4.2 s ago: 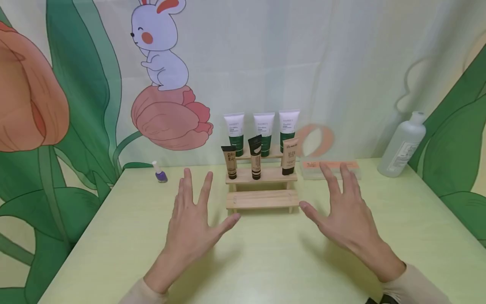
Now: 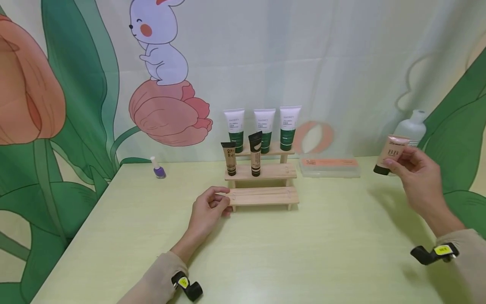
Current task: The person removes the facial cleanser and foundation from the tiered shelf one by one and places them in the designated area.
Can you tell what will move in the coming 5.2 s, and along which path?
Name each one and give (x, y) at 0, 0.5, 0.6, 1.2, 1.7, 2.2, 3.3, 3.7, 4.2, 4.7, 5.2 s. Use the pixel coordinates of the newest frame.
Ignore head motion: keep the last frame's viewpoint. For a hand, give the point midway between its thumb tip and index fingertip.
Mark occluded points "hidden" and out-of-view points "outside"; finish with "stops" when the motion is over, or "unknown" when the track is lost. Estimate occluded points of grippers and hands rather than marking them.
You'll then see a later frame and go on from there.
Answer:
pale beige BB cream tube: (390, 155) (408, 167) (409, 170) (409, 184) (402, 189) (399, 191) (405, 195) stops
right hand: (375, 157) (392, 168) (393, 171) (393, 182) (390, 187) (391, 188) (395, 168) (377, 152) (338, 144) (303, 142) (280, 145)

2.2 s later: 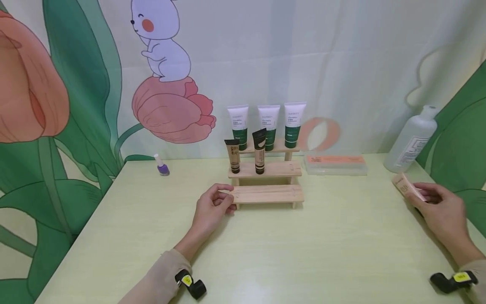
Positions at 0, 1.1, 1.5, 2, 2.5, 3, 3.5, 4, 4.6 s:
right hand: (399, 187) (404, 166) (385, 150) (344, 142) (308, 139) (285, 142) (267, 147) (259, 151) (260, 149)

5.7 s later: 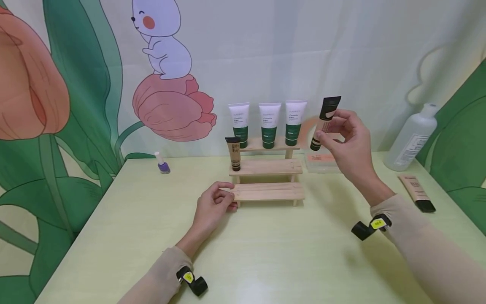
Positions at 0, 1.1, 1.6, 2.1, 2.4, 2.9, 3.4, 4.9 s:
slim black and beige foundation tube: (323, 123) (359, 132) (377, 144) (381, 165) (383, 176) (381, 187) (377, 191) (375, 197)
right hand: (316, 126) (348, 133) (365, 144) (370, 163) (371, 173) (369, 182) (366, 186) (359, 159)

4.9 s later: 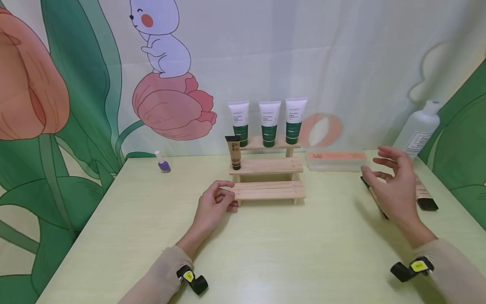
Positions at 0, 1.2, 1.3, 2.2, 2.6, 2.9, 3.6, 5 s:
small tan foundation tube: (235, 152) (235, 152) (235, 152) (235, 152) (235, 152) (235, 152) (241, 148) (324, 138)
right hand: (361, 157) (267, 146) (263, 146) (240, 148) (237, 149) (236, 149) (241, 147) (317, 138)

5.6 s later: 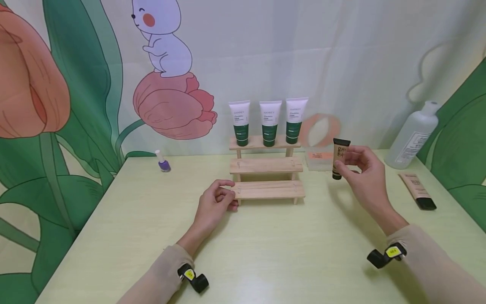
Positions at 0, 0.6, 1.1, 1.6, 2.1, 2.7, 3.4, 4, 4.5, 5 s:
small tan foundation tube: (339, 158) (340, 179) (336, 188) (334, 190) (336, 192) (339, 194) stops
right hand: (332, 156) (333, 173) (328, 181) (327, 182) (329, 181) (326, 152) (303, 123) (293, 122) (289, 123) (296, 121)

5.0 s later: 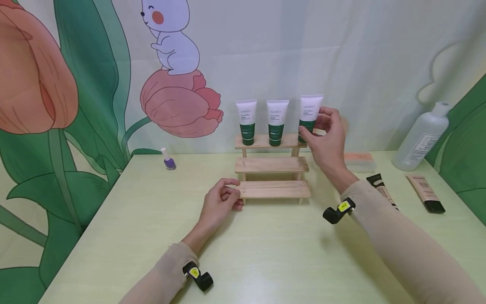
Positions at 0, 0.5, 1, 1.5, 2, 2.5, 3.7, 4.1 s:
white and green facial cleanser tube: (308, 117) (331, 123) (358, 125) (397, 127) (428, 145) (455, 165) hidden (462, 231)
right hand: (303, 121) (323, 126) (348, 128) (384, 130) (413, 146) (437, 164) unknown

